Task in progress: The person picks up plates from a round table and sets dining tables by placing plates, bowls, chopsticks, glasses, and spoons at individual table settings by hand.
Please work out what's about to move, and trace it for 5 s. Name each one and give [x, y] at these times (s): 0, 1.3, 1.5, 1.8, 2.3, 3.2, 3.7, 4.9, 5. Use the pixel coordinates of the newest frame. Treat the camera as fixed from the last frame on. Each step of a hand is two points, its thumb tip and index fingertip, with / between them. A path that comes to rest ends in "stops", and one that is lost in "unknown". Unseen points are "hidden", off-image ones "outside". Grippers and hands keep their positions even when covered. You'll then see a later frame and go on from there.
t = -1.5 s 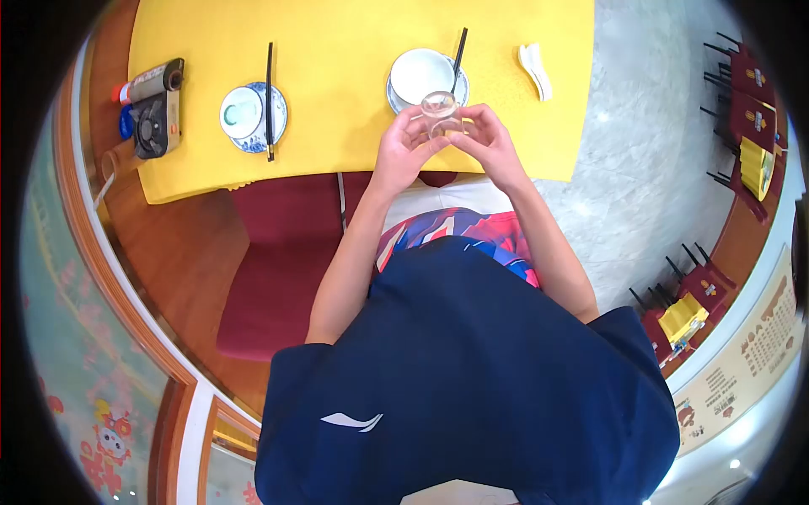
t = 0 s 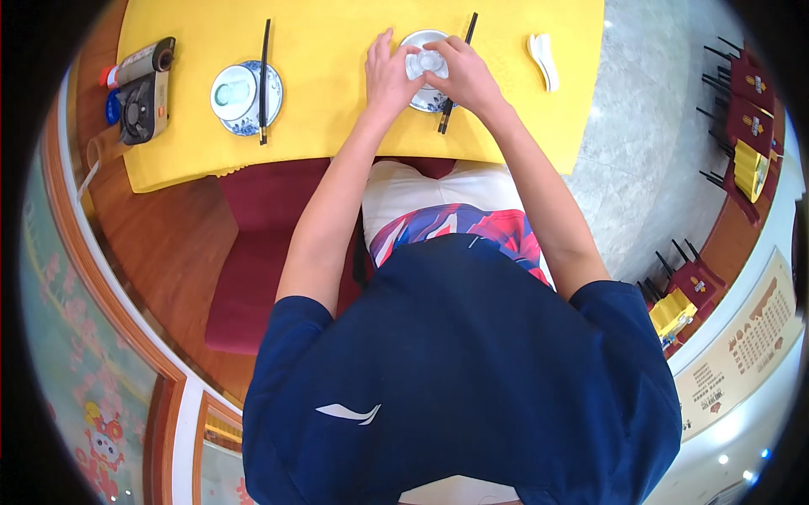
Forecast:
white ceramic soup spoon: hidden [546, 58] [546, 59] [545, 65] [495, 65] [242, 110] [242, 101] stops
white ceramic soup spoon: hidden [543, 58] [542, 58] [541, 63] [490, 66] [375, 75] [385, 90] [452, 59] [450, 60]
left hand: [423, 73]/[417, 50] [372, 136]/[363, 121] [380, 133]/[373, 117] [386, 131]/[380, 115] [430, 103]/[432, 95] [246, 121]/[260, 127] [242, 111]/[245, 113] [252, 165]/[256, 154] [256, 163]/[259, 153]

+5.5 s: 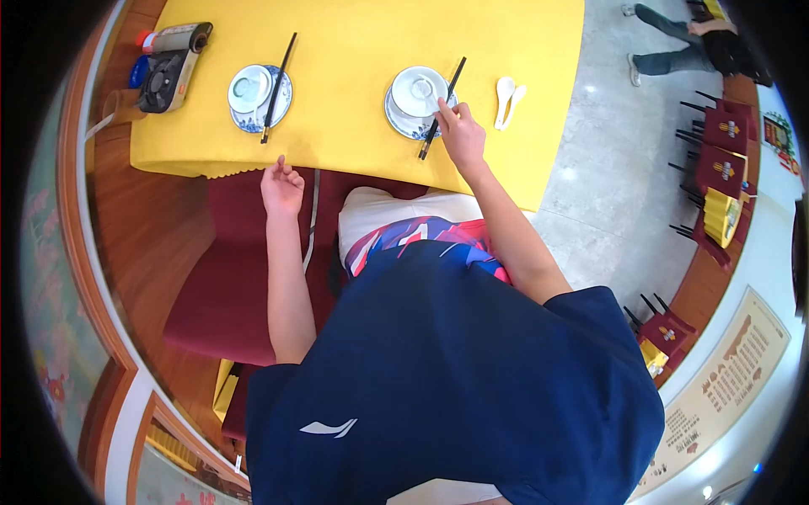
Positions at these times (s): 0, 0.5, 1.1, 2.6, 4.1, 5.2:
white ceramic soup spoon: [503, 98] [503, 98] [506, 100] [571, 3] outside outside
white ceramic soup spoon: [516, 102] [516, 102] [522, 105] outside outside outside
left hand: [275, 162]/[283, 156] [449, 194]/[451, 200] [506, 121]/[497, 118] [576, 15]/[582, 14] outside outside
right hand: [435, 115]/[440, 101] [519, 123]/[521, 129] [525, 129]/[529, 132] outside outside outside

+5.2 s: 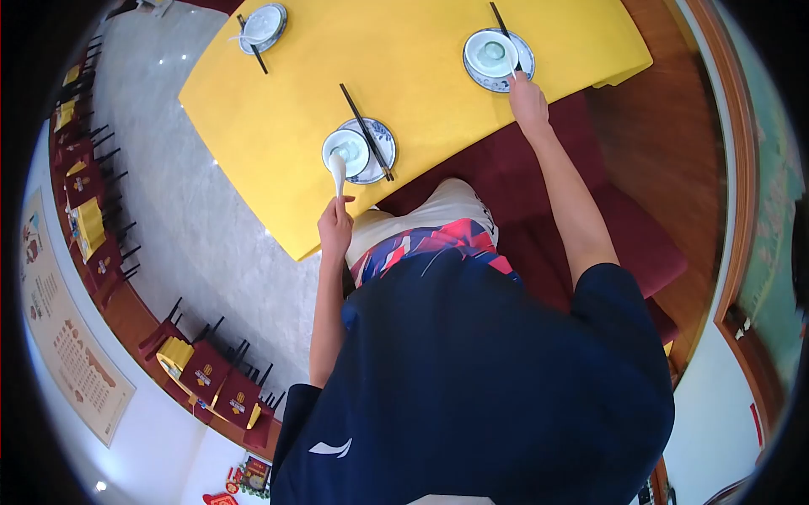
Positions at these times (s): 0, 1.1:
white ceramic soup spoon: [338, 173] [353, 160]
left hand: [341, 196]/[352, 201] [354, 172]/[346, 192]
right hand: [509, 79]/[519, 83] [530, 166]/[530, 162]

